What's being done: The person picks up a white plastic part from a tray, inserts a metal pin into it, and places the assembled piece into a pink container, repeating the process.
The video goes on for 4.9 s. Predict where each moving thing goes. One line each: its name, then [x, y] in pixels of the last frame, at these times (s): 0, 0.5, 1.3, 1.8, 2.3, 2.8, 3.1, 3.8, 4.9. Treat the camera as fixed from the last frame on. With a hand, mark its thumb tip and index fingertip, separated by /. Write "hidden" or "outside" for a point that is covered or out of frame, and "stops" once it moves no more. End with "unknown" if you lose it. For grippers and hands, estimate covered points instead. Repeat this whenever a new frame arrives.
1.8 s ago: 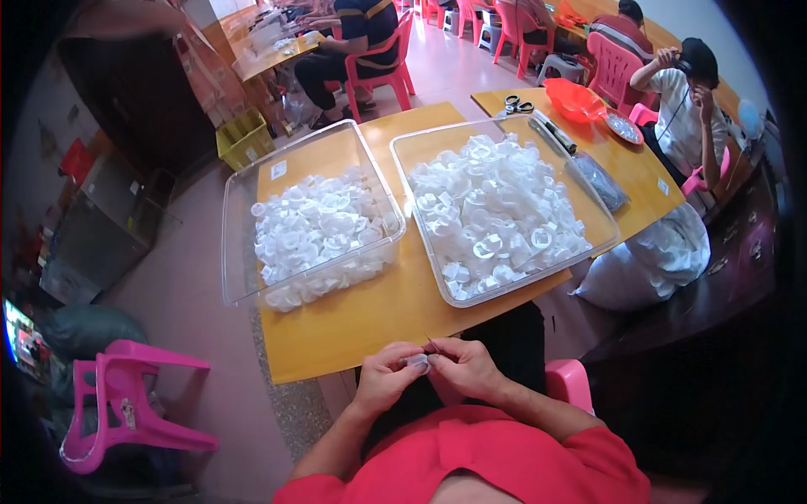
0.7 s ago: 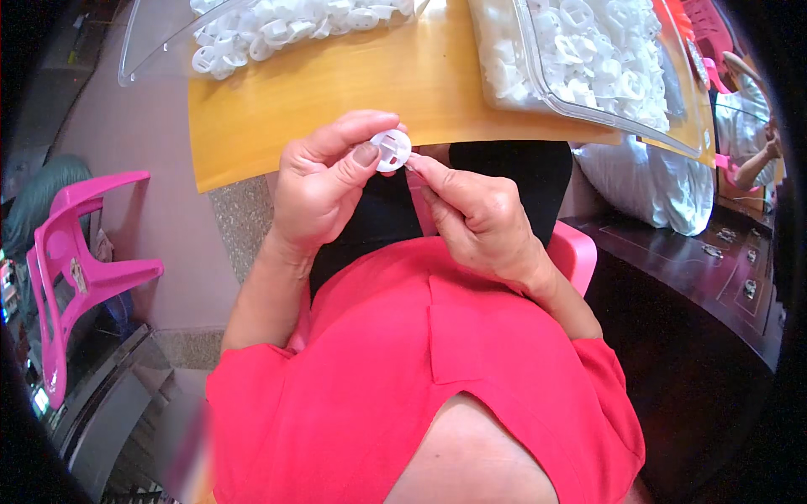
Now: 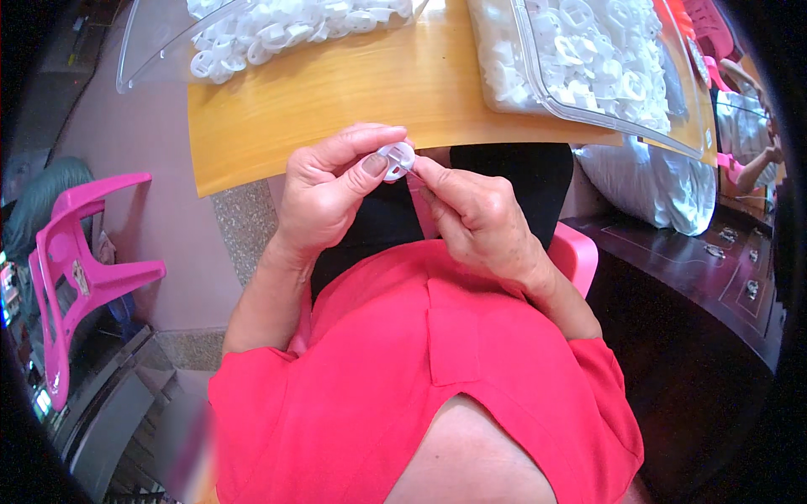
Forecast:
white round plastic part: [395, 160] [396, 160] [402, 156] [405, 162] [413, 182] [413, 168] [415, 170] [402, 156] [405, 156]
thin metal pin tool: [416, 175] [418, 174] [420, 154] [420, 160] [428, 181] [429, 170] [428, 174] [424, 161] [413, 166]
left hand: [385, 165]/[400, 135] [383, 164]/[403, 139] [391, 158]/[403, 132] [400, 170]/[407, 140] [413, 187]/[422, 165] [397, 166]/[415, 143] [402, 171]/[418, 147] [393, 157]/[407, 135] [401, 166]/[405, 136]
right hand: [431, 196]/[414, 161] [428, 192]/[407, 169] [442, 200]/[430, 156] [445, 204]/[436, 165] [466, 216]/[451, 194] [463, 209]/[455, 183] [457, 205]/[454, 185] [447, 187]/[429, 178] [429, 203]/[429, 188]

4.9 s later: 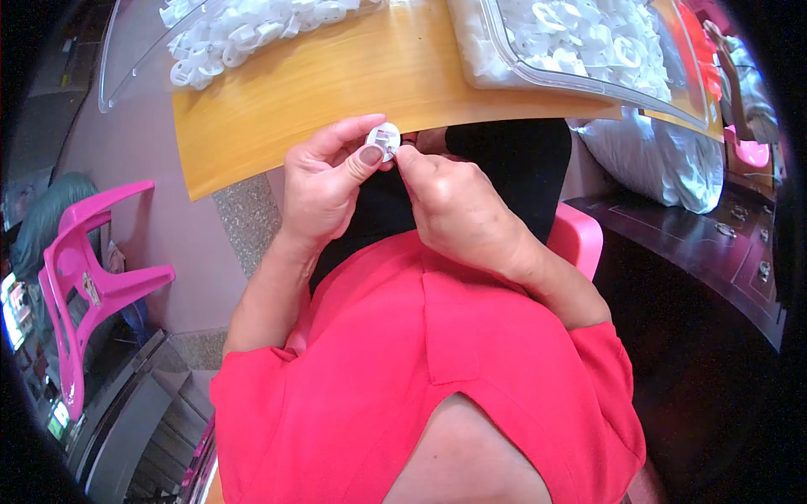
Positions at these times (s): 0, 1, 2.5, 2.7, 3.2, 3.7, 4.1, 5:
white round plastic part: [383, 141] [391, 158] [393, 145] [406, 154] [414, 171] hidden hidden hidden
thin metal pin tool: [395, 151] [401, 165] [459, 180] [465, 176] [430, 180] [454, 144] [467, 176] [462, 160]
left hand: [378, 152]/[382, 121] [378, 148]/[395, 141] [358, 123]/[386, 115] [375, 128]/[404, 127] [402, 153]/[411, 152] outside outside [337, 80]/[360, 52]
right hand: [414, 189]/[413, 173] [438, 195]/[431, 176] [487, 208]/[477, 188] [500, 206]/[480, 171] [466, 213]/[471, 205] [484, 183]/[487, 173] [486, 199]/[489, 200] [477, 187]/[467, 171]

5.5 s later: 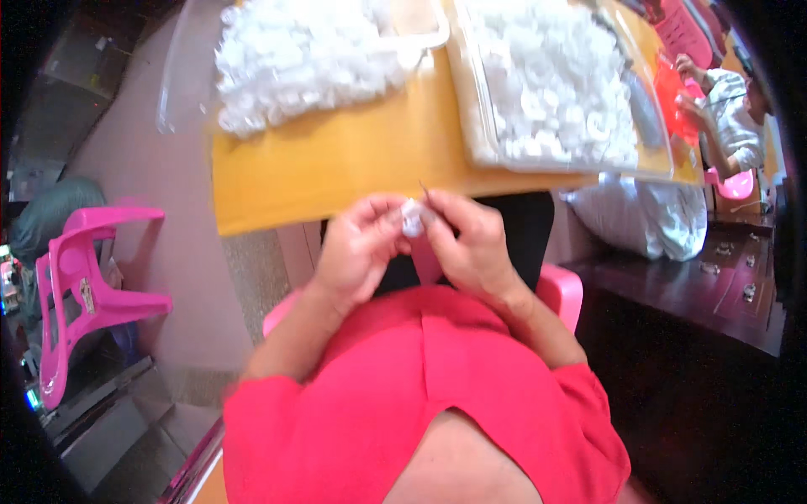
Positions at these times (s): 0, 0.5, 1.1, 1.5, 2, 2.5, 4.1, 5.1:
white round plastic part: [412, 218] [407, 227] [411, 223] [396, 212] [405, 223] [407, 222] [414, 231] [413, 225]
thin metal pin tool: [430, 204] [426, 205] [433, 207] [426, 216] [420, 236] [420, 229] [428, 234] [425, 228]
left hand: [396, 216]/[408, 205] [402, 236]/[411, 210] [402, 229]/[413, 213] [385, 220]/[396, 192] [390, 231]/[402, 202] [397, 233]/[407, 204] [413, 245]/[418, 222] [404, 234]/[411, 207]
right hand: [430, 219]/[427, 203] [420, 218]/[418, 200] [423, 224]/[422, 212] [445, 239]/[431, 212] [440, 258]/[427, 224] [441, 256]/[425, 220] [449, 259]/[440, 241] [449, 257]/[441, 238]

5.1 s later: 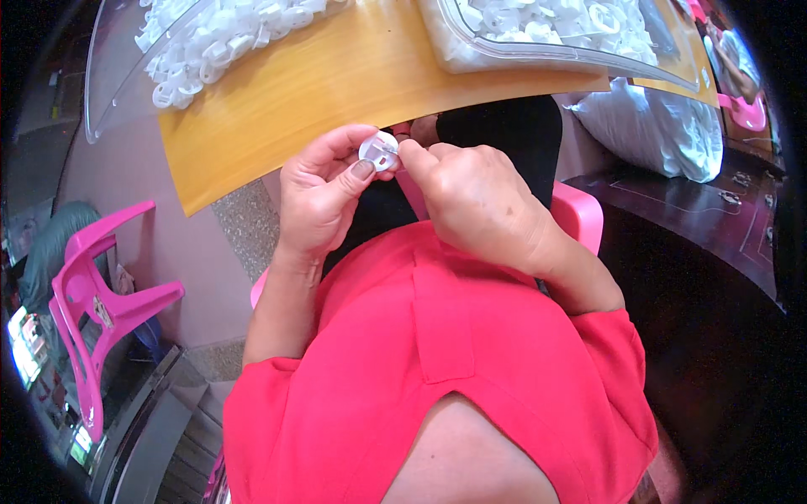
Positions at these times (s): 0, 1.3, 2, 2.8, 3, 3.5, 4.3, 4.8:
white round plastic part: [378, 151] [371, 143] [364, 140] [365, 139] [365, 140] [381, 156] [387, 160] [392, 161]
thin metal pin tool: [396, 152] [388, 152] [382, 147] [384, 148] [383, 148] [389, 162] [403, 168] [402, 169]
left hand: [367, 165]/[373, 129] [376, 164]/[367, 126] [373, 162]/[358, 124] [374, 160]/[356, 123] [372, 161]/[358, 124] [384, 172]/[383, 143] [368, 162]/[381, 138] [381, 164]/[386, 148]
right hand: [433, 184]/[420, 162] [405, 187]/[397, 142] [402, 182]/[395, 134] [400, 185]/[395, 130] [404, 182]/[396, 132] [413, 185]/[415, 161] [444, 195]/[431, 163] [443, 196]/[436, 180]

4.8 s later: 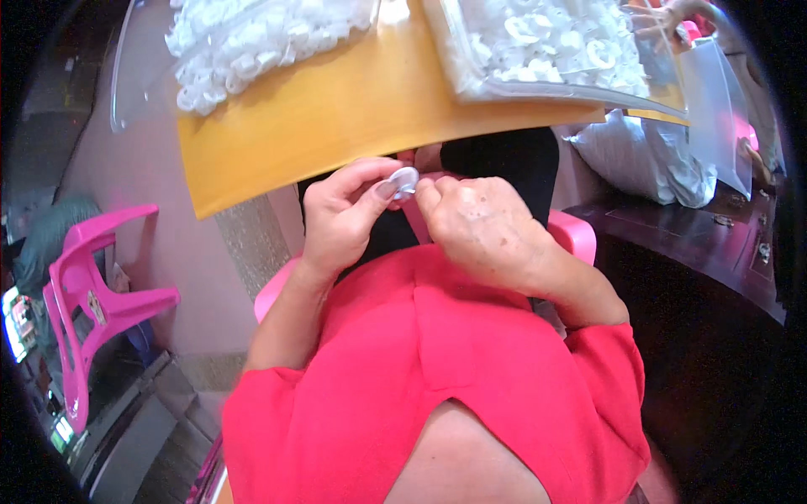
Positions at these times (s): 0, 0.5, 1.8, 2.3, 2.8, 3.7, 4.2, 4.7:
white round plastic part: hidden hidden [375, 167] [433, 267] [435, 298] [415, 232] [426, 247] [428, 244]
thin metal pin tool: [411, 190] [439, 184] [438, 187] [402, 186] [596, 191] [589, 176] [591, 179] [575, 192]
left hand: [392, 185]/[397, 171] outside [369, 172]/[379, 151] [433, 258]/[442, 249] [436, 292]/[448, 280] [417, 232]/[427, 210] [430, 249]/[438, 228] [421, 248]/[428, 222]
right hand: [447, 217]/[441, 202] [460, 200]/[459, 199] [460, 209]/[453, 197] [413, 204]/[406, 198] [603, 209]/[600, 207] [586, 188]/[584, 190] [588, 188]/[587, 190] [578, 207]/[576, 198]

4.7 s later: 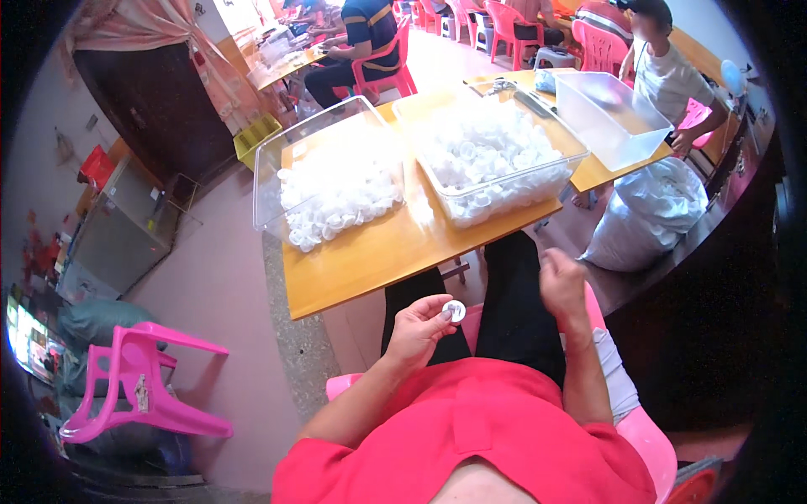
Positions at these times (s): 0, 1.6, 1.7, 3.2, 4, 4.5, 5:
white round plastic part: [454, 311] [445, 321] [444, 323] [424, 318] stops
thin metal pin tool: [543, 252] [450, 303] [449, 303] [444, 308] [434, 323] [437, 320] [438, 318]
left hand: [449, 312]/[451, 299] [436, 320]/[444, 306] [436, 321]/[444, 307] [417, 326]/[420, 297] stops
right hand: [550, 260]/[547, 256] [452, 317]/[445, 314] [452, 318]/[445, 315] [462, 325]/[451, 309] [455, 339]/[439, 318] [456, 335]/[439, 323] [461, 337]/[448, 315]

